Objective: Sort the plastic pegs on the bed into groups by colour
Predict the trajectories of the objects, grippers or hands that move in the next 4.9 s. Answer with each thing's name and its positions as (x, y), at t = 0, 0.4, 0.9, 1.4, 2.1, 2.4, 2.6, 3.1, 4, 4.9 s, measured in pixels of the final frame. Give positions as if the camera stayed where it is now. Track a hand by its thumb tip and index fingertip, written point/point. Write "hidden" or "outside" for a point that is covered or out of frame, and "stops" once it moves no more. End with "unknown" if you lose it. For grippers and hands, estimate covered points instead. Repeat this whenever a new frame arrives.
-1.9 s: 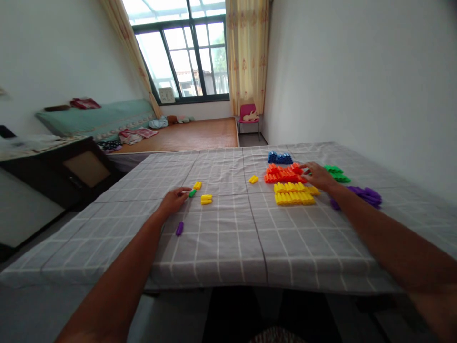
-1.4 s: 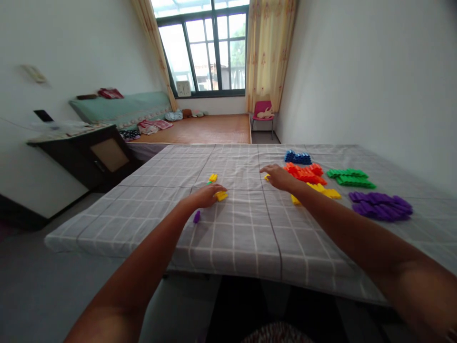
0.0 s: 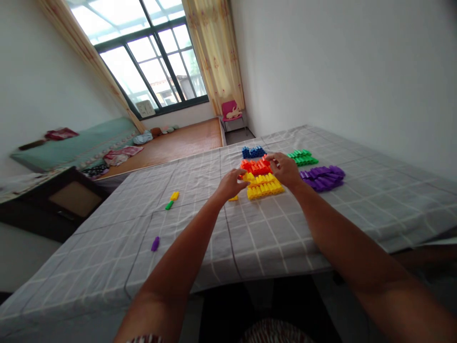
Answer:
yellow peg: (234, 198) (234, 198) (234, 198) (245, 182) (282, 180) (284, 181) (284, 181) (284, 181) hidden hidden
yellow peg: (175, 196) (175, 196) (175, 196) (175, 196) (175, 196) (175, 196) (175, 196) (177, 196) (251, 180) hidden
left hand: (248, 184)/(247, 174) (252, 184)/(252, 175) (240, 180)/(239, 173) (242, 189)/(249, 177) (222, 185)/(225, 178) (181, 187)/(182, 181) (166, 193)/(168, 189) (179, 200)/(178, 195) (251, 186)/(250, 173) (159, 245)/(158, 235)
right hand: (272, 163)/(266, 161) (273, 163)/(266, 162) (273, 163)/(267, 161) (262, 170)/(258, 169) (280, 175)/(280, 173) (280, 165)/(280, 164) (296, 149)/(291, 143) (292, 152)/(286, 146) (262, 180)/(260, 178) (270, 167)/(268, 166)

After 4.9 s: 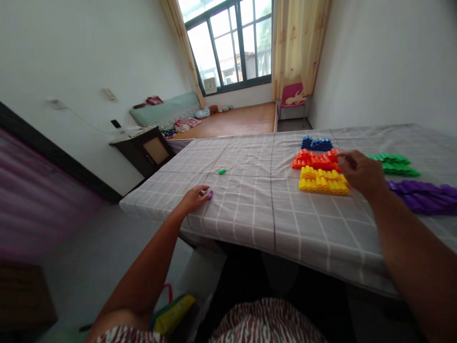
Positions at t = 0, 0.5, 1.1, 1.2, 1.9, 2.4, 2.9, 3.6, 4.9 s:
green peg: (222, 171) (222, 171) (222, 171) (222, 171) (222, 171) (226, 170) (311, 157) (335, 149) hidden
purple peg: (209, 193) (260, 177) (317, 171) (324, 170) hidden hidden hidden hidden hidden
left hand: (211, 195)/(210, 189) (260, 185)/(261, 178) (318, 174)/(313, 168) (311, 174)/(306, 169) (222, 169)/(222, 166) (225, 173)/(229, 169) (313, 159)/(314, 149) (277, 168)/(280, 165) (270, 169)/(274, 168)
right hand: (341, 160)/(337, 158) (329, 163)/(325, 160) (312, 183)/(302, 171) (322, 178)/(312, 165) (389, 179)/(385, 170) (298, 167)/(295, 166) (323, 162)/(317, 152) (334, 153)/(334, 148) (443, 159)/(436, 166)

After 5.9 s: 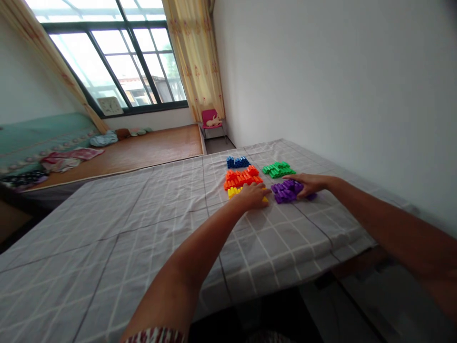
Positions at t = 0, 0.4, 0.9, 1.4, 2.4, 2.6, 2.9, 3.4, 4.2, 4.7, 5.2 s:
bunch of yellow pegs: (243, 195) (199, 211) (141, 224) (125, 229) (113, 228) stops
bunch of purple pegs: (288, 191) (237, 195) (163, 208) (149, 206) (149, 206) (149, 206) (149, 206) (149, 206) hidden hidden hidden
bunch of orange pegs: (243, 177) (243, 177) (243, 177) (243, 177) (246, 176) (247, 175) (235, 182) (163, 202) (124, 222) stops
bunch of green pegs: (278, 170) (278, 170) (278, 170) (278, 170) (278, 170) (276, 170) (257, 176) (191, 195) (142, 206) stops
small cluster of purple pegs: hidden (259, 214) (259, 214) (259, 214) (259, 214) (259, 214) (259, 214) (259, 214) (264, 208) (267, 204) (224, 196)
small cluster of purple pegs: hidden hidden (301, 197) (301, 197) (301, 197) (301, 197) (301, 197) (301, 197) (301, 197) (301, 197) (264, 197)
left hand: (271, 205)/(273, 193) (225, 208)/(229, 199) (149, 213)/(155, 204) (130, 246)/(131, 219) (255, 188)/(258, 172) (259, 186)/(259, 171) (244, 189)/(247, 178) (173, 204)/(176, 196) (117, 205)/(119, 198) (269, 225)/(274, 207) (229, 202)/(235, 200)
right hand: (300, 199)/(283, 180) (247, 203)/(237, 189) (170, 214)/(165, 204) (191, 236)/(178, 220) (291, 177)/(285, 159) (284, 179)/(276, 162) (265, 184)/(256, 171) (197, 201)/(194, 190) (151, 199)/(148, 190) unknown

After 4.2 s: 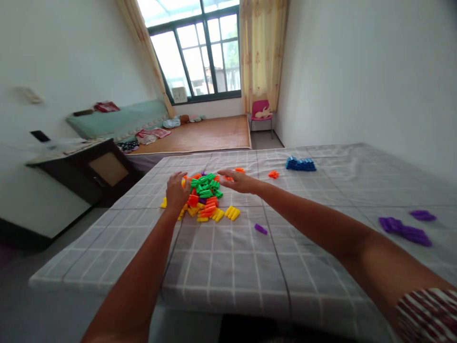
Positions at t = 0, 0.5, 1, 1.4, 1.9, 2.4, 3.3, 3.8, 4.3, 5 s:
bunch of blue pegs: (301, 164) (301, 164) (301, 164) (301, 164) (273, 171) (216, 189) (206, 195) hidden hidden hidden
small cluster of purple pegs: (334, 224) (339, 221) (279, 196) (266, 196) (261, 209) hidden hidden hidden hidden hidden
small cluster of purple pegs: (404, 230) (404, 230) (340, 213) (293, 200) (279, 200) hidden hidden hidden hidden hidden
heap of mixed-colour pegs: hidden hidden hidden hidden hidden (198, 199) (207, 201) (213, 202) (214, 202) (228, 204)
left hand: (191, 181)/(192, 175) (351, 251)/(360, 231) (290, 206)/(297, 205) (275, 201)/(279, 191) (283, 205)/(284, 201) (211, 201)/(212, 196) unknown

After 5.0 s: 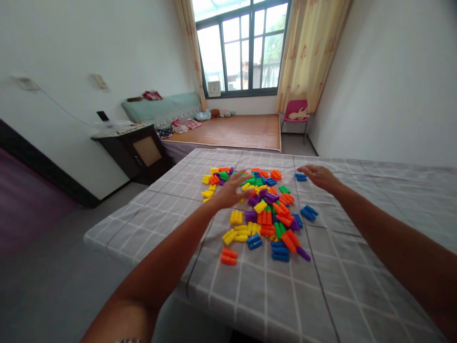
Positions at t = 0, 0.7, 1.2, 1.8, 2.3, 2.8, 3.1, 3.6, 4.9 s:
heap of mixed-colour pegs: (261, 210) (265, 210) (273, 215) (270, 217) (272, 217) (284, 215) (288, 208) (294, 214) (292, 210)
left hand: (250, 193)/(251, 179) (256, 177)/(259, 176) (293, 209)/(305, 198) (258, 175)/(261, 175) (238, 191)/(241, 194) (255, 179)/(265, 184) (237, 185)/(243, 188) (264, 183)/(264, 187) (275, 198)/(276, 191)
right hand: (301, 171)/(297, 173) (255, 174)/(256, 176) (312, 180)/(302, 182) (244, 167)/(244, 170) (260, 188)/(261, 190) (224, 280)/(215, 266) (254, 243)/(251, 235) (302, 306)/(284, 284) (322, 194)/(310, 188)

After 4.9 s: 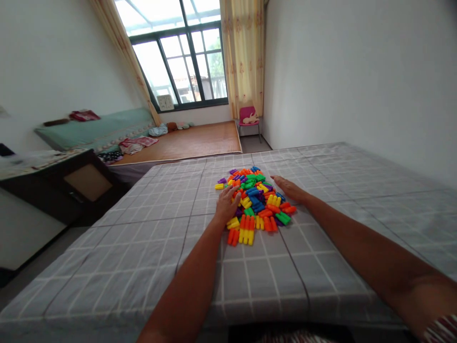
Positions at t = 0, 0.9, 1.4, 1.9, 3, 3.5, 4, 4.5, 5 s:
blue peg block: hidden hidden hidden (258, 201) (277, 169) (286, 164) (288, 160) stops
purple peg block: hidden hidden hidden hidden (268, 195) (268, 195) (268, 195) (268, 195) (276, 188)
left hand: (240, 194)/(240, 188) (230, 186)/(230, 189) (232, 189)/(232, 195) (228, 191)/(232, 188) stops
right hand: (274, 180)/(265, 178) (267, 187)/(262, 186) (271, 184)/(264, 185) (259, 208)/(253, 200) (277, 169)/(281, 166) (285, 161)/(289, 163) (285, 164)/(285, 158) (271, 178)/(273, 181) (272, 187)/(270, 188)

